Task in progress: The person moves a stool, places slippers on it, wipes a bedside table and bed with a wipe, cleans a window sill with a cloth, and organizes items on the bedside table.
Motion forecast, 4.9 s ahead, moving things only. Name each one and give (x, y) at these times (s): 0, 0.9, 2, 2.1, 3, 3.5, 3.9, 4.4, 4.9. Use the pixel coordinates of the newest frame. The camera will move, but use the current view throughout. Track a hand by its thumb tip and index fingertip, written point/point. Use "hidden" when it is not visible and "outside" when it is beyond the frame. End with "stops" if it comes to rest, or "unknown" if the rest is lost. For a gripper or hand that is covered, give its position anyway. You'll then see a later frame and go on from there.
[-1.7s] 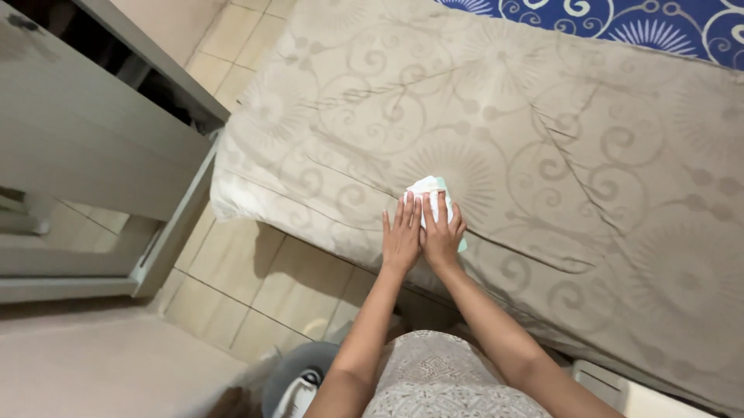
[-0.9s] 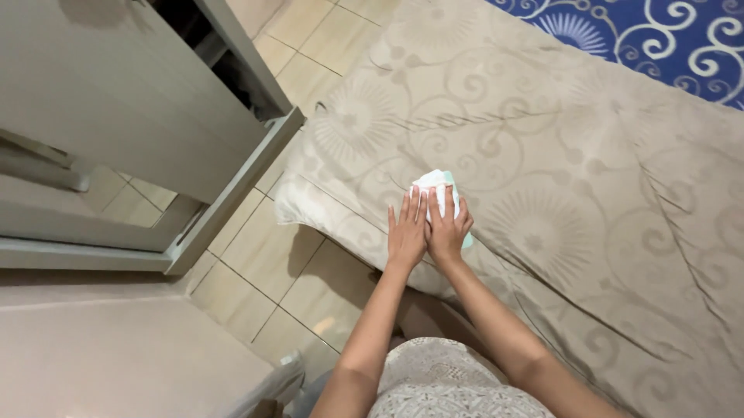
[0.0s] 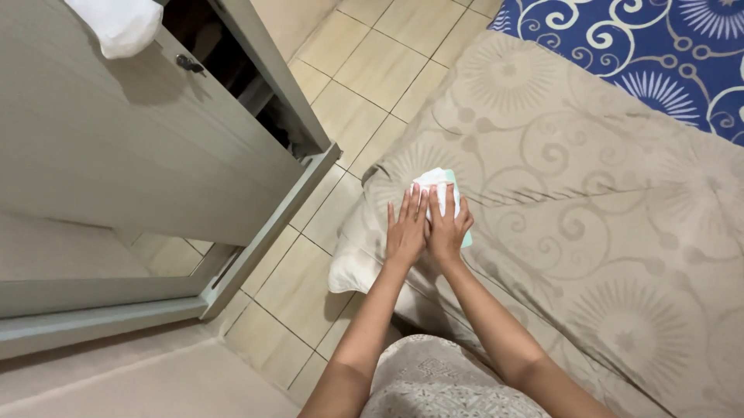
white and mint-green wipe pack: (441, 201) (390, 148) (436, 3) outside outside outside outside outside outside
left hand: (424, 223)/(426, 191) (356, 141)/(369, 114) outside outside outside outside outside outside outside
right hand: (424, 214)/(432, 189) (360, 135)/(372, 113) outside outside outside outside outside outside outside

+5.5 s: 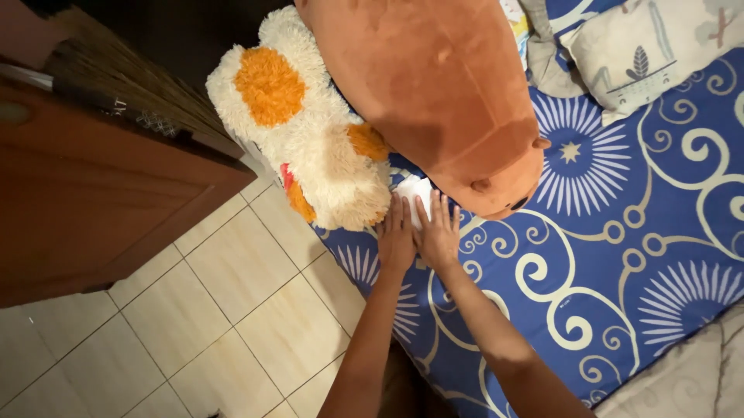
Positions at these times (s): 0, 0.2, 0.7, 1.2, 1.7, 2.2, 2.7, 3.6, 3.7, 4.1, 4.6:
left hand: (410, 227)/(405, 197) (417, 232)/(413, 203) (435, 264)/(433, 236) (438, 316)/(435, 279) (473, 334)/(484, 296) (603, 410)/(638, 381) outside outside outside outside outside
right hand: (411, 228)/(416, 196) (417, 232)/(423, 202) (434, 261)/(435, 231) (431, 305)/(438, 268) (473, 337)/(491, 303) (603, 405)/(643, 380) outside outside outside outside outside

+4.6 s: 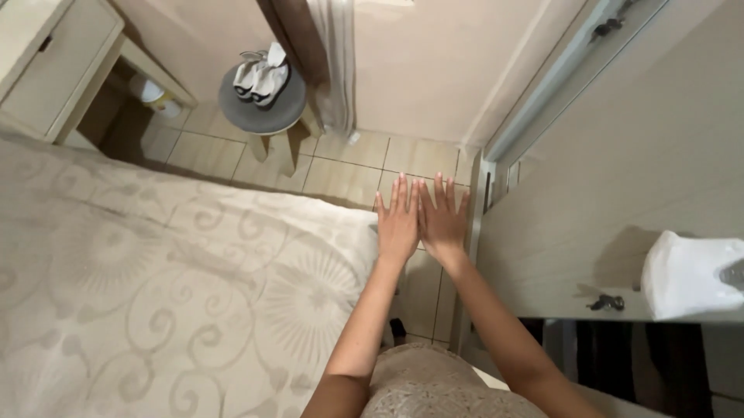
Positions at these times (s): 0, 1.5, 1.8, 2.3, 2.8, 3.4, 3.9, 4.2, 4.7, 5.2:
left hand: (417, 208)/(417, 181) (370, 40)/(358, 22) (362, 9)/outside outside outside outside outside outside outside outside
right hand: (418, 207)/(420, 183) (369, 40)/(360, 21) (361, 4)/outside outside outside outside outside outside outside outside

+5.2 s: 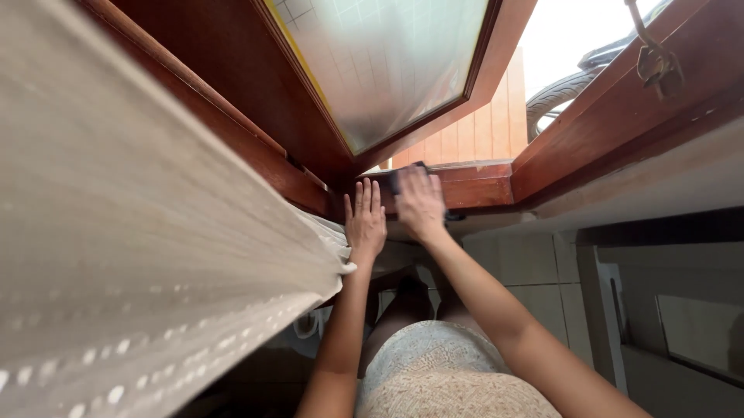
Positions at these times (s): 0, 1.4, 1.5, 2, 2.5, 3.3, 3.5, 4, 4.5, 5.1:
blue-grey cleaning cloth: (413, 182) (408, 176) (419, 177) (476, 183) (493, 178) (497, 186) (497, 184) (494, 182) (493, 176) (491, 185)
left hand: (384, 207)/(377, 182) (341, 213)/(347, 191) (336, 216)/(344, 194) (369, 219)/(374, 185) (391, 210)/(398, 179) (408, 195)/(415, 167) (407, 195)/(412, 168) (426, 196)/(430, 169) (429, 197)/(427, 172) (431, 211)/(430, 187)
right hand: (399, 195)/(400, 169) (384, 193)/(383, 174) (369, 198)/(367, 179) (457, 191)/(468, 168) (475, 168)/(495, 143) (484, 177)/(494, 157) (494, 161)/(501, 147) (485, 183)/(486, 158) (489, 185)/(492, 160) (482, 200)/(490, 172)

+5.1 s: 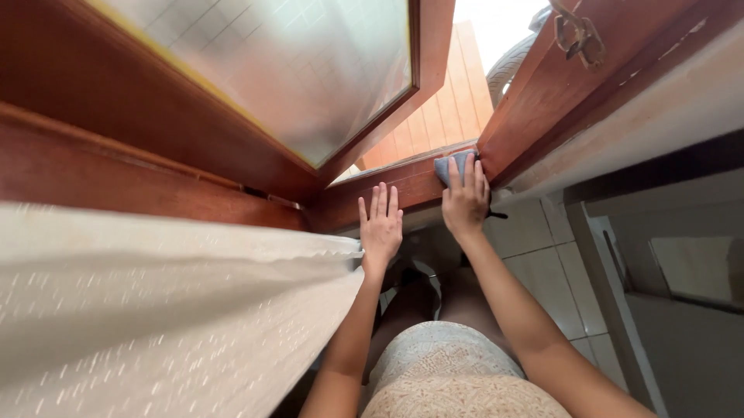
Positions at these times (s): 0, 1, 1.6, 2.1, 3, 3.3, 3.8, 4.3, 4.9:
blue-grey cleaning cloth: (458, 171) (324, 225) (352, 225) (361, 219) (444, 169) (337, 205) (411, 194) (354, 234) (391, 232)
left hand: (402, 211)/(395, 187) (316, 255)/(301, 237) (297, 256)/(304, 272) (302, 261)/(305, 267) (323, 252)/(310, 235) (322, 252)/(305, 232) (329, 255)/(312, 230) (329, 270)/(320, 256) (341, 270)/(327, 251)
right hand: (451, 189)/(452, 160) (320, 241)/(307, 237) (319, 217)/(315, 211) (319, 231)/(318, 232) (434, 171)/(430, 157) (332, 212)/(321, 203) (405, 218)/(399, 192) (335, 254)/(323, 254) (396, 246)/(377, 241)

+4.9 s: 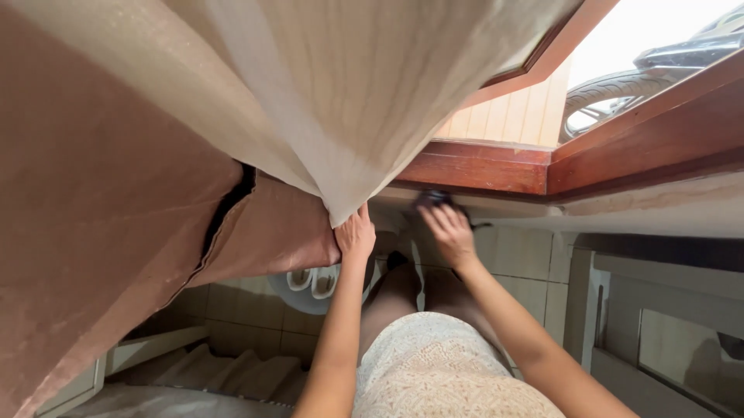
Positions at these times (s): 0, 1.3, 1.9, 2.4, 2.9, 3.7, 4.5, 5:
blue-grey cleaning cloth: (436, 206) (455, 206) (551, 218) (512, 230) (509, 169) (533, 185) (515, 200) (532, 184)
left hand: (367, 223)/(360, 199) (396, 223)/(394, 194) (442, 226)/(449, 194) (459, 218)/(469, 186) (453, 211)/(461, 178) (451, 213)/(463, 177) (462, 228)/(467, 194) (506, 207)/(501, 179)
right hand: (434, 220)/(419, 209) (451, 221)/(436, 206) (539, 233)/(548, 210) (516, 241)/(509, 225) (497, 190)/(500, 165) (527, 194)/(526, 176) (510, 221)/(511, 194) (521, 201)/(529, 173)

